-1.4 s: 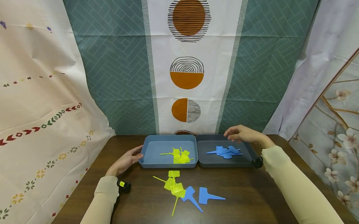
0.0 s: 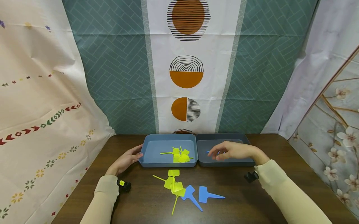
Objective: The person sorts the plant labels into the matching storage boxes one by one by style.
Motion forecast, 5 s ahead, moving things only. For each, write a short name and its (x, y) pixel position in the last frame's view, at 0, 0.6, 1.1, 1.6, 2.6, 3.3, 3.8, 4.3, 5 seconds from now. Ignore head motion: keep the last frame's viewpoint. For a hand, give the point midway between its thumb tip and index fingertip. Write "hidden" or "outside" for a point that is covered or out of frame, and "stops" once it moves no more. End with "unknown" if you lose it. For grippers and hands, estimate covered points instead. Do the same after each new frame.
blue T-shaped plant label: (207, 195) (207, 195) (207, 195) (207, 195) (203, 190) (206, 178) (211, 169) (220, 158) (225, 141)
right hand: (211, 158) (204, 175) (201, 187) (199, 192) (196, 192) (202, 178) (207, 168) (216, 155) (221, 137)

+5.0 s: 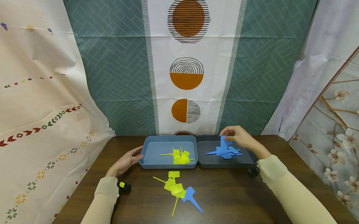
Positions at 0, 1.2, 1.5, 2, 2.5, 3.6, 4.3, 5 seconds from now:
blue T-shaped plant label: (225, 142) (221, 141) (221, 140) (219, 149) stops
right hand: (221, 138) (216, 135) (216, 134) (217, 134) (215, 136) (192, 159) (176, 179) (173, 188)

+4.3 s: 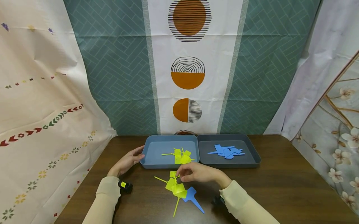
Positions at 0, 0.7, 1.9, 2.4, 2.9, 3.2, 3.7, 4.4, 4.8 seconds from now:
yellow-green plant label: (178, 187) (178, 187) (180, 187) (182, 180) (186, 167) (188, 166) (190, 161) (190, 147) (185, 141)
yellow-green plant label: (174, 175) (174, 175) (165, 184) (162, 191) stops
right hand: (177, 179) (175, 188) (179, 185) (181, 176) (186, 166) (187, 164) (189, 157) (188, 143) (183, 139)

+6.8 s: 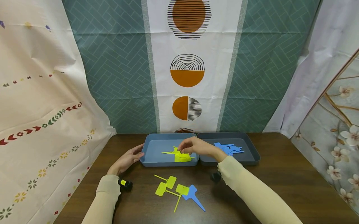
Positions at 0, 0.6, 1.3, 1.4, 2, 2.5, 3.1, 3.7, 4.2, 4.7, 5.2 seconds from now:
yellow-green plant label: (182, 190) (182, 190) (182, 190) (182, 190) (182, 191) (184, 188) (187, 182) (189, 170) (190, 166) (189, 150) (189, 138)
right hand: (178, 152) (178, 168) (179, 185) (179, 188) (180, 193) (181, 193) (183, 184) (185, 169) (185, 164) (185, 148) (185, 136)

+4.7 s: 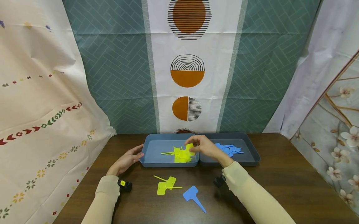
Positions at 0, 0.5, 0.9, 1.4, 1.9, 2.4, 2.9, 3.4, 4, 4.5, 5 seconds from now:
yellow-green plant label: (189, 150) (188, 139) (186, 137) (184, 153) stops
right hand: (185, 148) (185, 136) (183, 133) (180, 131) (181, 136) (182, 138) (184, 142) (185, 157) (188, 172) (189, 180) (188, 190)

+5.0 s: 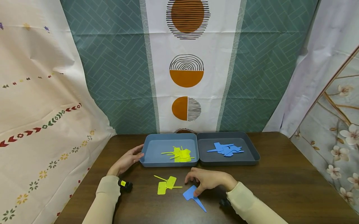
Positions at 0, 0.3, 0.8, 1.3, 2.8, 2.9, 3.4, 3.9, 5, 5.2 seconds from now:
blue T-shaped plant label: (192, 194) (192, 194) (193, 191) (194, 187) (208, 160) (209, 159) (216, 152) (221, 144) (220, 153) (220, 153)
right hand: (188, 190) (188, 194) (189, 194) (190, 191) (203, 156) (205, 155) (213, 148) (217, 139) (218, 136) (215, 136)

